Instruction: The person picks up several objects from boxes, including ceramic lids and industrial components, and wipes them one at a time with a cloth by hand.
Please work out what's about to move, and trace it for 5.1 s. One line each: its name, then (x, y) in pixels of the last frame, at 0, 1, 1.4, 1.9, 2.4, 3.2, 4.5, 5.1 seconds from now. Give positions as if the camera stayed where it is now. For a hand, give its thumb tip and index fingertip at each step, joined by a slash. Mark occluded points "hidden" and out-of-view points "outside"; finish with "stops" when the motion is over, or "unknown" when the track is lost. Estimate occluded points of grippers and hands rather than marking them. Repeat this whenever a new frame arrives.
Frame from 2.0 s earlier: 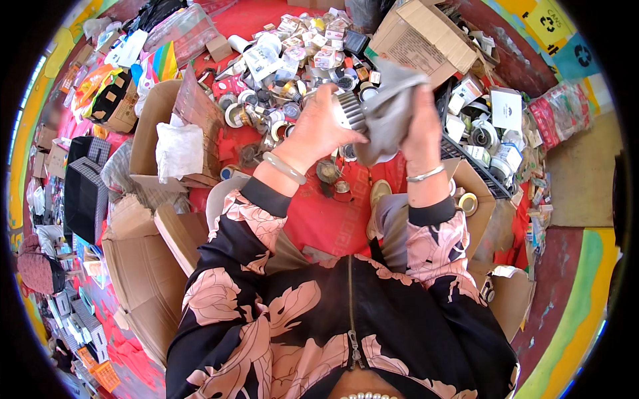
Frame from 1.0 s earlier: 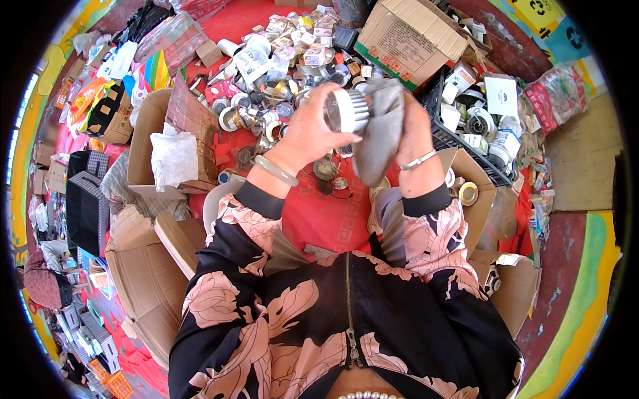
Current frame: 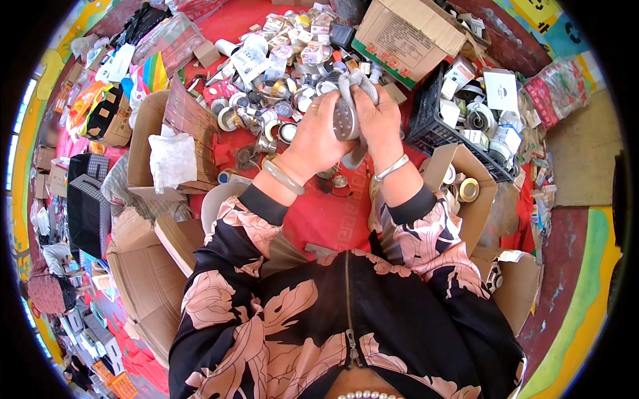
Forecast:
white finned LED lamp housing: (345, 118) (338, 102) (339, 98) (344, 114) (326, 94) (291, 89) (294, 105) (302, 111)
grey wiping cloth: (357, 100) (361, 98) (375, 111) (363, 94) (381, 108) (388, 107) (345, 116) (370, 119)
left hand: (358, 138)/(346, 94) (349, 125)/(326, 74) (346, 126)/(323, 76) (355, 134)/(340, 87) (332, 112)/(311, 71) (247, 77)/(300, 62) (277, 81)/(310, 80) (270, 76)/(319, 80)
right hand: (354, 89)/(360, 87) (360, 95)/(355, 73) (393, 78)/(379, 72) (354, 93)/(359, 81) (416, 81)/(409, 75) (412, 79)/(415, 66) (358, 117)/(337, 104) (387, 81)/(380, 69)

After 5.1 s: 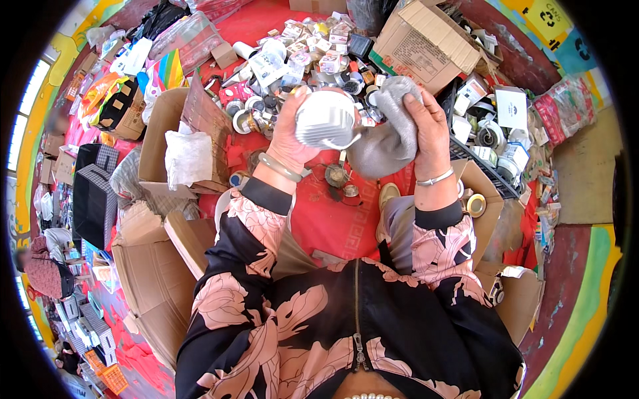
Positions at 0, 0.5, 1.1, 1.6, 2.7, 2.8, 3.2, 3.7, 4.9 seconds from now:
white finned LED lamp housing: (326, 120) (351, 111) (360, 99) (343, 97) (337, 106) (331, 111) (342, 97) (346, 114) (368, 118)
grey wiping cloth: (389, 132) (374, 148) (360, 154) (417, 94) (362, 102) (352, 101) (420, 103) (360, 100) (405, 107)
left hand: (296, 83)/(343, 91) (361, 130)/(344, 81) (346, 109)/(347, 84) (336, 102)/(349, 83) (319, 82)/(349, 81) (316, 84)/(348, 82) (358, 120)/(334, 75) (373, 139)/(355, 91) (377, 146)/(357, 93)
right hand: (408, 97)/(402, 85) (377, 106)/(370, 101) (383, 101)/(374, 96) (445, 83)/(446, 68) (363, 120)/(372, 95) (347, 135)/(353, 107) (440, 88)/(437, 78) (359, 116)/(368, 88) (412, 98)/(400, 90)

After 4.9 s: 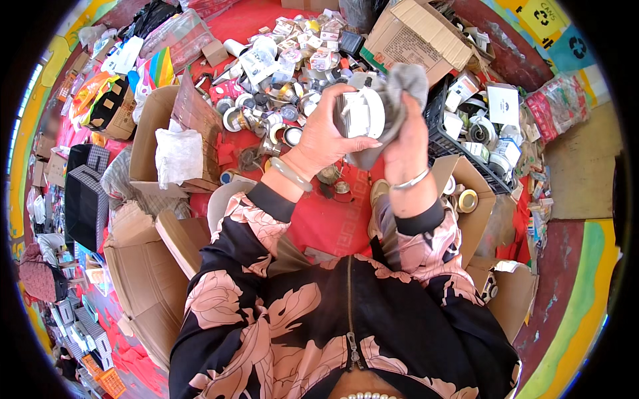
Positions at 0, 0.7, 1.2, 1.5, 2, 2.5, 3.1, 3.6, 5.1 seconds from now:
white finned LED lamp housing: (360, 114) (370, 135) (367, 128) (366, 130) (370, 136) (326, 96) (359, 120) (379, 115) (317, 119)
grey wiping cloth: (397, 103) (380, 118) (378, 109) (383, 120) (380, 121) (391, 99) (383, 103) (409, 102) (338, 111)
left hand: (369, 142)/(350, 88) (364, 156)/(377, 115) (366, 147)/(368, 102) (365, 150)/(362, 104) (365, 156)/(372, 116) (303, 79)/(329, 78) (348, 105)/(361, 107) (374, 136)/(367, 95) (329, 95)/(342, 82)
right hand: (405, 94)/(393, 86) (379, 101)/(366, 103) (378, 102)/(367, 102) (381, 100)/(367, 101) (378, 106)/(365, 108) (414, 86)/(395, 77) (384, 94)/(379, 85) (415, 91)/(395, 84) (342, 133)/(334, 88)

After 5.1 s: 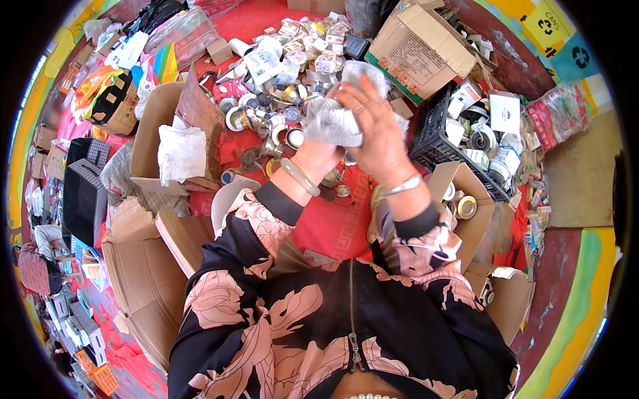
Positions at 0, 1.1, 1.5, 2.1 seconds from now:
white finned LED lamp housing: (321, 122) (313, 106) (340, 119) (445, 242)
grey wiping cloth: (344, 115) (334, 127) (432, 218) (412, 294)
left hand: (335, 98)/(347, 85) (298, 79)/(330, 81) (314, 104)/(349, 100) (437, 226)/(451, 224)
right hand: (346, 136)/(341, 92) (350, 169)/(332, 141) (431, 219)/(446, 186) (424, 273)/(463, 252)

